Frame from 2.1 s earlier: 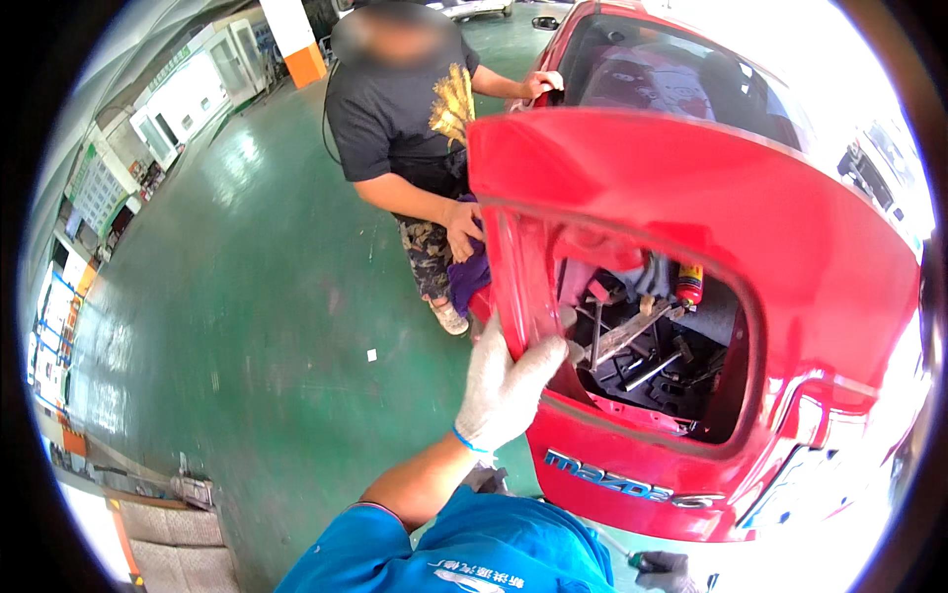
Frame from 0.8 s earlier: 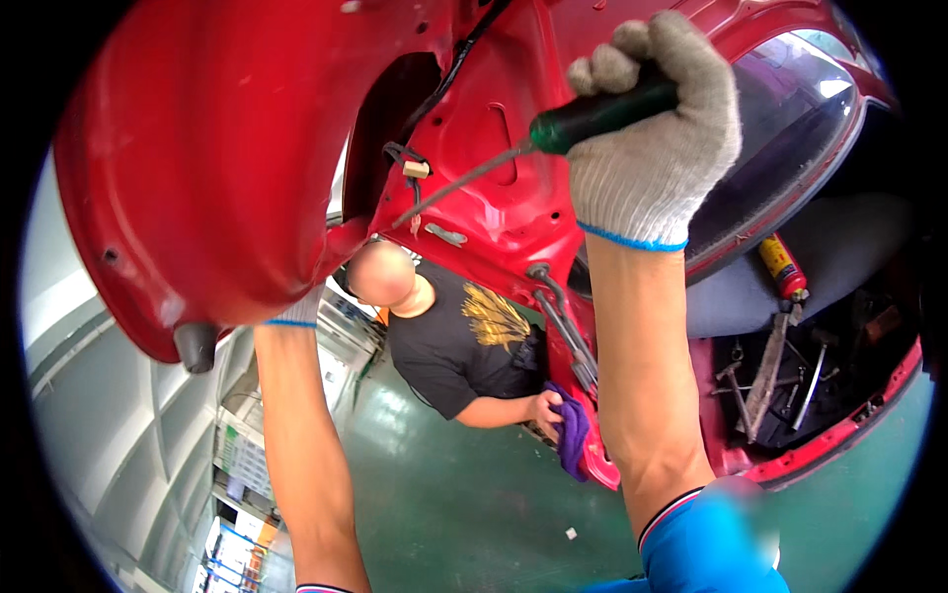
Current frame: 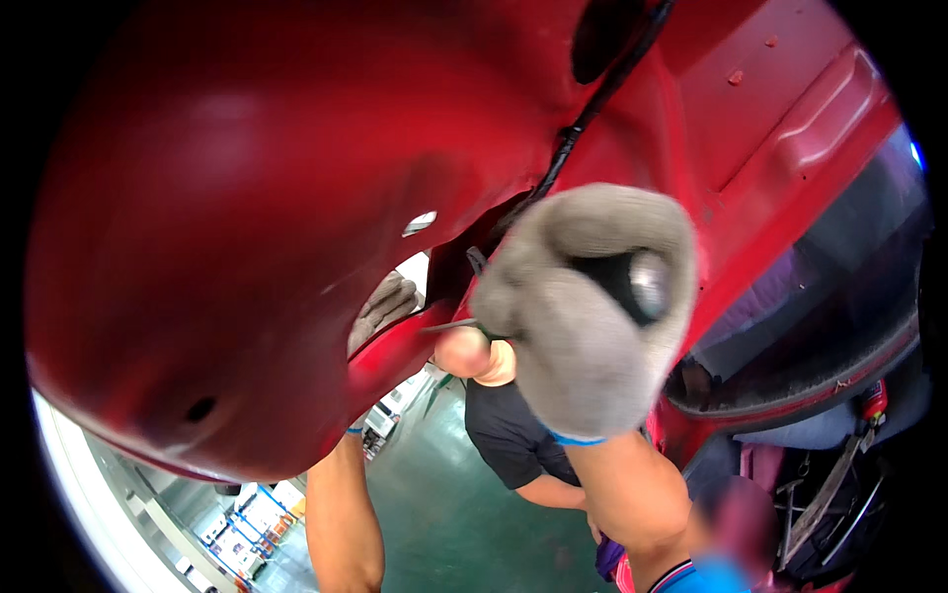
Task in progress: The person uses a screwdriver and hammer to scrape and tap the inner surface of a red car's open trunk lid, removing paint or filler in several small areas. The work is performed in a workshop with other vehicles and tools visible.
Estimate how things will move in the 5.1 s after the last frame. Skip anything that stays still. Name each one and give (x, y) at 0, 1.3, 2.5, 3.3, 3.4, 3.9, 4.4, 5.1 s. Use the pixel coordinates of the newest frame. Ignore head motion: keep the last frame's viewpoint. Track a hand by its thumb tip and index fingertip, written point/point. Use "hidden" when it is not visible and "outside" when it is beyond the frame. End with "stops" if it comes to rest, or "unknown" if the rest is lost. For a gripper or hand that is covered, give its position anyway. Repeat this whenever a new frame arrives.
red car trunk lid: (518, 148) (523, 287) (522, 277) (532, 265) (532, 263) (539, 259) (534, 264) (532, 262)
green-handled flat screwdriver: (570, 285) (757, 512) (530, 353) (508, 355) (509, 355) (495, 362) (484, 364) (504, 344)
left hand: (336, 289)/(388, 279) (444, 273)/(436, 253) (443, 275)/(432, 248) (444, 275)/(434, 249) (443, 275)/(433, 249) (443, 273)/(433, 246) (439, 268)/(430, 244) (437, 268)/(431, 246)
right hand: (577, 275)/(590, 187) (781, 545)/(795, 534) (549, 420)/(543, 364) (521, 427)/(532, 369) (517, 429)/(539, 371) (494, 432)/(532, 377) (485, 435)/(509, 384) (526, 423)/(525, 367)

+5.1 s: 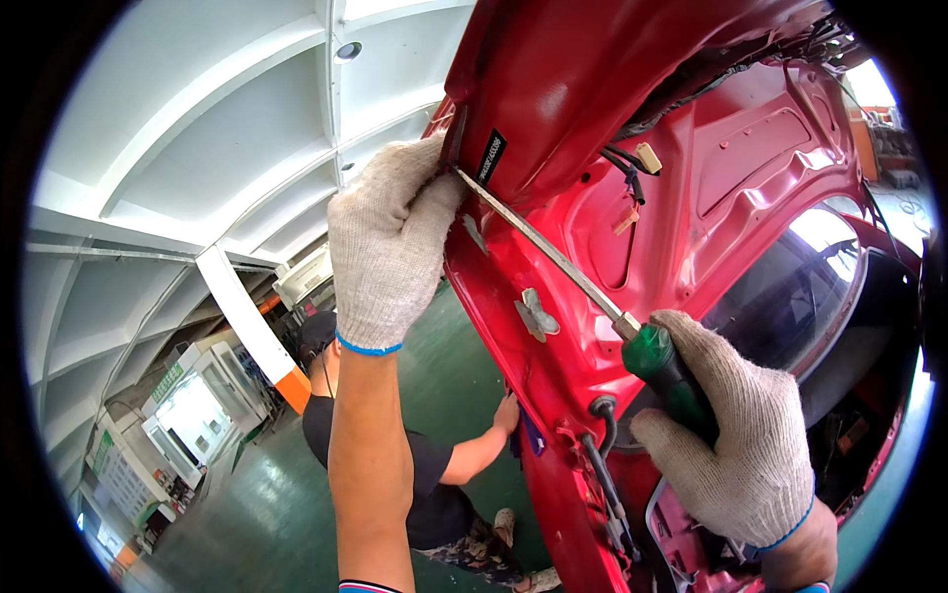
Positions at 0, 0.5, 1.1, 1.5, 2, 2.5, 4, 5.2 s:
red car trunk lid: (647, 193) (645, 197) (650, 194) (647, 195) (645, 195) (647, 192) (631, 215) (630, 202)
green-handled flat screwdriver: (604, 302) (616, 300) (624, 289) (631, 285) (639, 281) (625, 309) (618, 399) (598, 347)
left hand: (445, 182)/(449, 145) (445, 183)/(453, 145) (455, 172)/(457, 134) (455, 175)/(460, 133) (450, 181)/(457, 141) (449, 195)/(450, 149) (425, 130)/(418, 138) (429, 180)/(436, 148)
right hand: (655, 430)/(660, 330) (694, 421)/(678, 327) (696, 387)/(700, 339) (708, 384)/(709, 331) (723, 375)/(720, 321) (696, 440)/(701, 361) (670, 465)/(667, 407) (651, 432)/(639, 373)

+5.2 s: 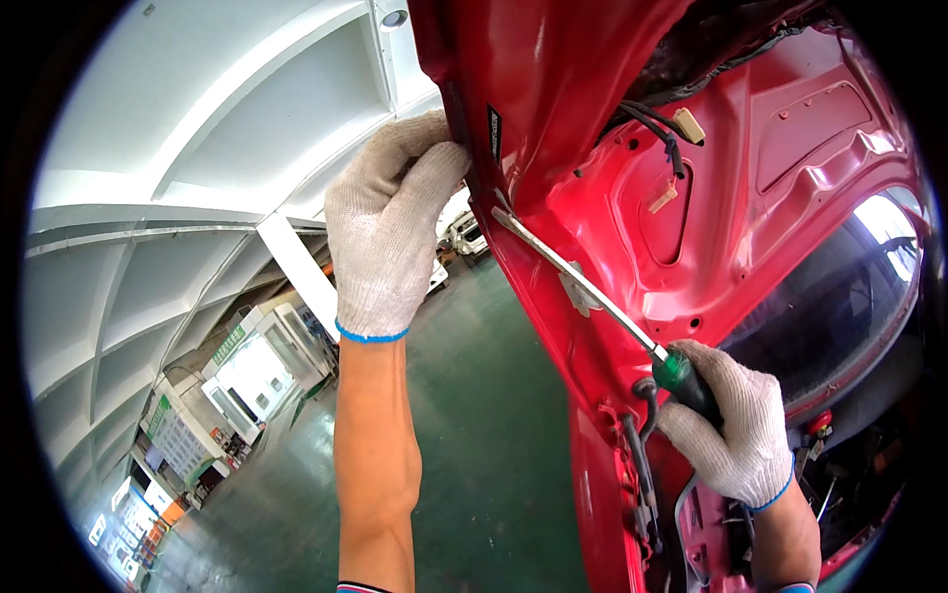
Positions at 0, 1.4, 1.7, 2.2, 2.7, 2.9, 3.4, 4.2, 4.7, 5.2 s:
green-handled flat screwdriver: (634, 329) (606, 297) (603, 297) (583, 309) (541, 309) (573, 299) (620, 283) (596, 291) (596, 365) (574, 306)
left hand: (443, 157)/(450, 122) (465, 170)/(466, 143) (468, 164)/(465, 143) (469, 164)/(467, 138) (469, 160)/(464, 134) (469, 164)/(469, 134) (467, 166)/(472, 139) (450, 181)/(467, 137) (440, 152)/(451, 139) (478, 207)/(476, 168)
right hand: (680, 428)/(674, 362) (645, 431)/(634, 356) (643, 436)/(632, 359) (617, 451)/(603, 375) (564, 448)/(548, 380) (607, 439)/(590, 364) (685, 420)/(668, 323) (641, 428)/(654, 330) (631, 449)/(644, 381) (604, 406)/(612, 340)

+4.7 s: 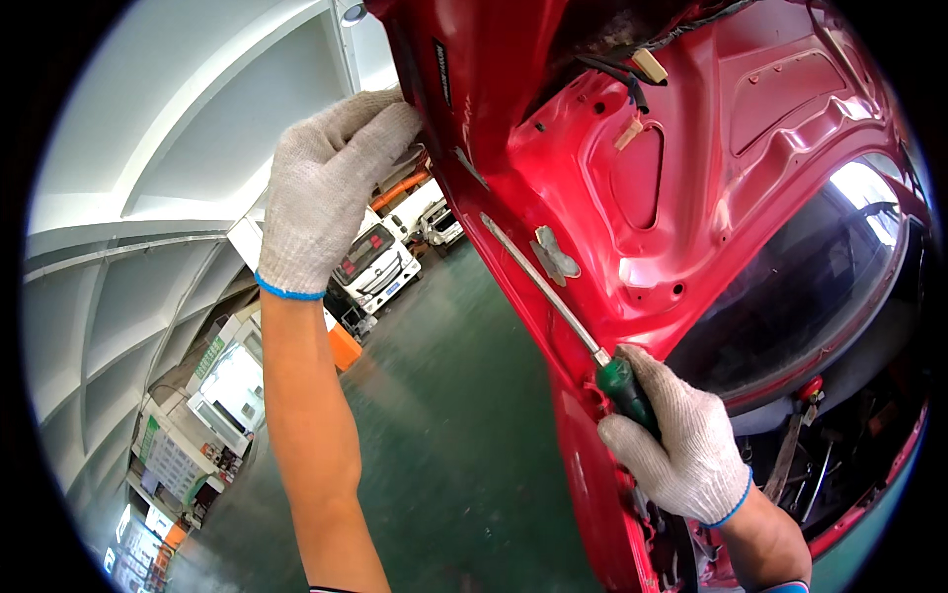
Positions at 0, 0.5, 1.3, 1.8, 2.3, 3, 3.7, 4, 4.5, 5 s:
green-handled flat screwdriver: (584, 335) (555, 274) (558, 267) (563, 267) (563, 263) (556, 245) (560, 240) (573, 252) (565, 274) (547, 278)
left hand: (403, 113)/(414, 104) (447, 175)/(443, 136) (449, 189)/(440, 137) (475, 192)/(462, 169) (481, 197)/(470, 177) (484, 197)/(467, 175) (506, 207)/(507, 203) (509, 206)/(507, 202) (513, 204)/(510, 194) (506, 205)/(483, 174)
right hand: (629, 423)/(637, 349) (596, 379)/(599, 308) (596, 365)/(602, 295) (607, 346)/(614, 282) (596, 337)/(602, 278) (589, 318)/(594, 257) (587, 315)/(595, 258) (604, 335)/(615, 268) (585, 362)/(606, 290) (570, 358)/(584, 291)

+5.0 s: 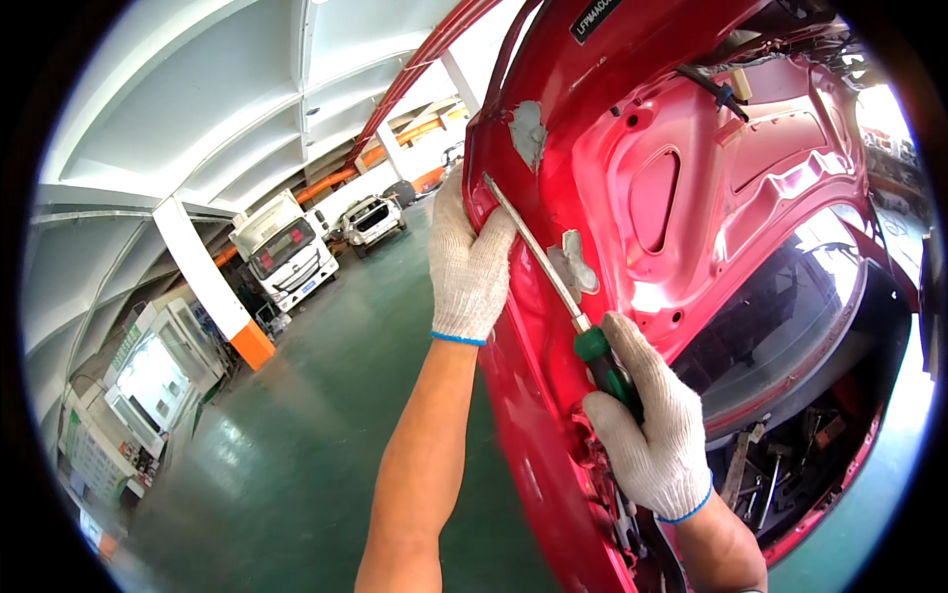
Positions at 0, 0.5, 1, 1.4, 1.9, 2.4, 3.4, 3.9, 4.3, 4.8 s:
green-handled flat screwdriver: (570, 304) (578, 299) (568, 294) (574, 289) (598, 267) (618, 245) (613, 255) (588, 292) (595, 306) (565, 315)
left hand: (512, 207)/(484, 165) (515, 195)/(499, 149) (508, 177)/(492, 141) (506, 180)/(491, 144) (504, 180)/(495, 144) (502, 184)/(493, 149) (484, 170)/(485, 149) (516, 202)/(511, 191) (525, 199)/(520, 175) (516, 195)/(499, 152)
right hand: (598, 401)/(614, 323) (588, 412)/(609, 329) (593, 406)/(617, 322) (598, 401)/(616, 316) (636, 388)/(644, 283) (684, 324)/(664, 256) (666, 341)/(658, 261) (585, 423)/(596, 330) (587, 445)/(607, 352) (580, 432)/(605, 344)

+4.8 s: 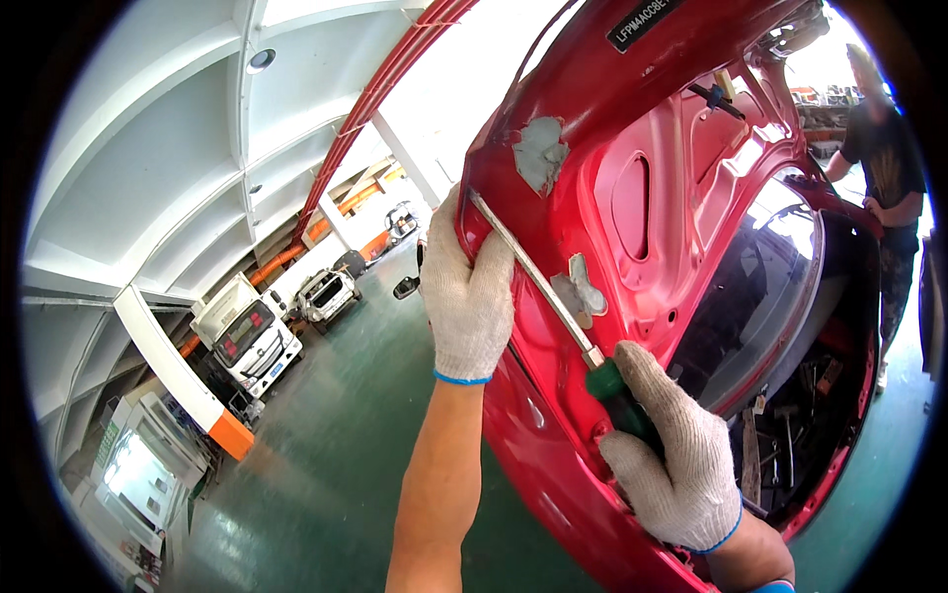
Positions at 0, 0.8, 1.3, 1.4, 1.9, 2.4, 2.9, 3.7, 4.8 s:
red car trunk lid: (656, 156) (653, 151) (652, 150) (653, 152) (652, 151) (641, 152) (645, 154) (628, 140) (628, 140)
green-handled flat screwdriver: (579, 337) (585, 333) (600, 321) (601, 319) (596, 317) (601, 281) (597, 289) (616, 268) (558, 233)
left hand: (501, 226)/(473, 187) (499, 232)/(469, 187) (492, 230)/(464, 184) (493, 230)/(466, 184) (493, 231)/(462, 187) (491, 230)/(465, 187) (493, 228)/(468, 184) (565, 277)/(496, 210) (723, 265)/(716, 251)
right hand: (624, 447)/(625, 354) (639, 429)/(635, 333) (633, 434)/(629, 338) (634, 430)/(630, 333) (629, 438)/(623, 339) (668, 386)/(643, 283) (660, 397)/(634, 287) (704, 367)/(659, 265) (666, 367)/(645, 298)

